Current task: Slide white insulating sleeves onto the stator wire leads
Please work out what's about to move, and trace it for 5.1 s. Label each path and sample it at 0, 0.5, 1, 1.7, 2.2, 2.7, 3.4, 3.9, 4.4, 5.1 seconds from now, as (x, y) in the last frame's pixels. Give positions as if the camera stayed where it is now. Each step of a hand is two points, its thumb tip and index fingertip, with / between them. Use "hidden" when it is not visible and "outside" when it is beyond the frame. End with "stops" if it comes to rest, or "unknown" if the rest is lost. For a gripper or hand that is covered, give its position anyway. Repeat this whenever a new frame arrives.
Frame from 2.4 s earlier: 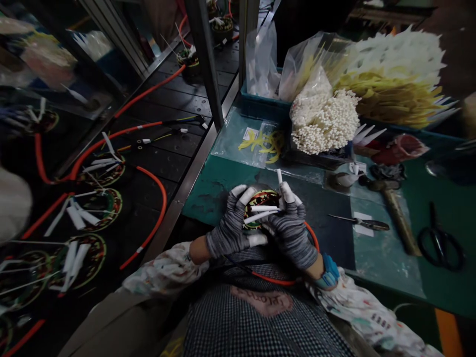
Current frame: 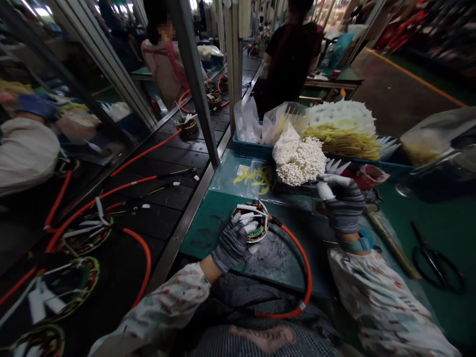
thin white cable tie: (315, 180) (276, 240) (258, 238) hidden hidden hidden hidden hidden hidden hidden
left hand: (259, 242)/(259, 228) (258, 240)/(254, 233) (258, 240)/(257, 233) (261, 238)/(257, 234) (261, 237)/(255, 234) (262, 238)/(255, 233) (259, 241)/(256, 233) (248, 248)/(250, 239) (257, 244)/(257, 233) (259, 248)/(256, 233)
right hand: (321, 182)/(324, 183) (297, 228)/(301, 228) (265, 246)/(261, 240) (258, 227)/(256, 224) (262, 234)/(259, 231) (262, 242)/(258, 241) (262, 206)/(262, 199) (257, 211)/(254, 200) unknown

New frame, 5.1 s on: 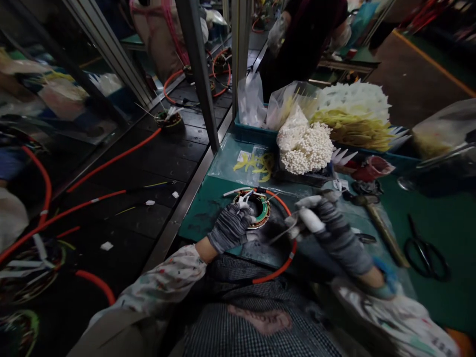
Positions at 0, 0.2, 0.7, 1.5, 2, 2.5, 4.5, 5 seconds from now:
wound stator with orange cable: (253, 208) (254, 207) (252, 209) (250, 209) (250, 210) (249, 209) (258, 224) (261, 228)
thin white cable tie: (281, 235) (271, 227) (270, 238) (257, 198) (254, 196) (251, 194) (283, 247) (281, 245)
left hand: (257, 234)/(254, 220) (258, 230)/(254, 218) (259, 228)/(253, 220) (257, 229)/(255, 221) (258, 228)/(257, 219) (257, 229)/(253, 220) (251, 225)/(254, 210) (256, 230)/(262, 216)
right hand: (305, 205)/(305, 206) (301, 216)/(301, 215) (297, 252)/(294, 245) (258, 216)/(258, 208) (259, 203)/(253, 209) (258, 217)/(255, 215) (268, 253)/(266, 239) (272, 243)/(272, 239)

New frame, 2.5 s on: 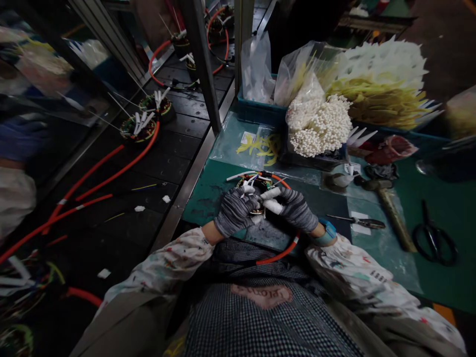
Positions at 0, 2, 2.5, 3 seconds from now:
wound stator with orange cable: (252, 194) (267, 210) (271, 215) (291, 201)
thin white cable tie: hidden (267, 243) (269, 246) (283, 237)
thin white cable tie: (255, 178) (287, 232) (285, 230) hidden
left hand: (260, 214)/(256, 205) (255, 210)/(258, 195) (260, 215)/(267, 201) (287, 192)/(288, 183)
right hand: (262, 203)/(259, 200) (271, 237)/(269, 224) (276, 229)/(275, 224) unknown

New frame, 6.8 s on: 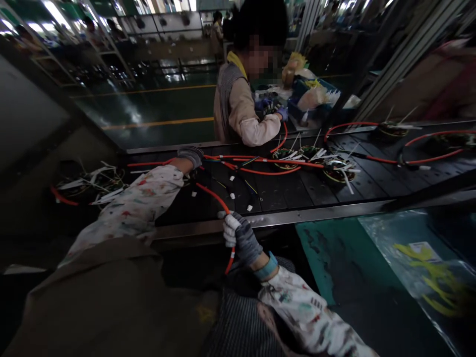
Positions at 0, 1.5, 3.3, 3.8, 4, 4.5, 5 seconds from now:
wound stator with orange cable: (192, 171) (343, 261) (392, 288) (393, 291) (393, 292) stops
right hand: (225, 214)/(220, 216) outside outside unknown

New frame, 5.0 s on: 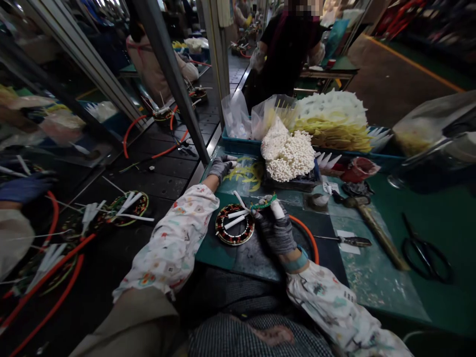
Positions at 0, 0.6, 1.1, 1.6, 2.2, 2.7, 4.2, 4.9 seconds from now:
wound stator with orange cable: (234, 224) (238, 226) (238, 225) (237, 224) (235, 228) (237, 233) (246, 241) (256, 237)
left hand: (240, 161)/(236, 162) (252, 208)/(263, 204) (259, 215)/(259, 210) (242, 232)/(231, 203) (234, 226)/(228, 213) (233, 250)/(226, 218) (239, 255)/(234, 221) (254, 250)/(246, 214)
right hand: (258, 213)/(269, 197) (266, 203)/(262, 197) (266, 205)/(261, 206) (270, 191)/(255, 197) (229, 248)/(225, 241) (230, 252)/(228, 242) unknown

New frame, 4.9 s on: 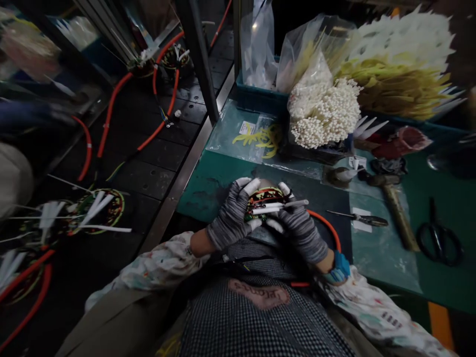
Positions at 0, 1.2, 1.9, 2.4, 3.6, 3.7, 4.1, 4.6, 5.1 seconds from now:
wound stator with orange cable: (266, 205) (251, 187) stops
thin white cable tie: hidden hidden hidden (371, 128) (267, 215) (270, 210) (261, 208) hidden hidden
left hand: (263, 217)/(261, 180) (250, 198)/(250, 165) (256, 204)/(254, 200) (257, 207)/(257, 194) (260, 209)/(257, 199) (260, 208)/(256, 199) (259, 207)/(259, 199) (261, 206)/(261, 198) (260, 207)/(256, 201)

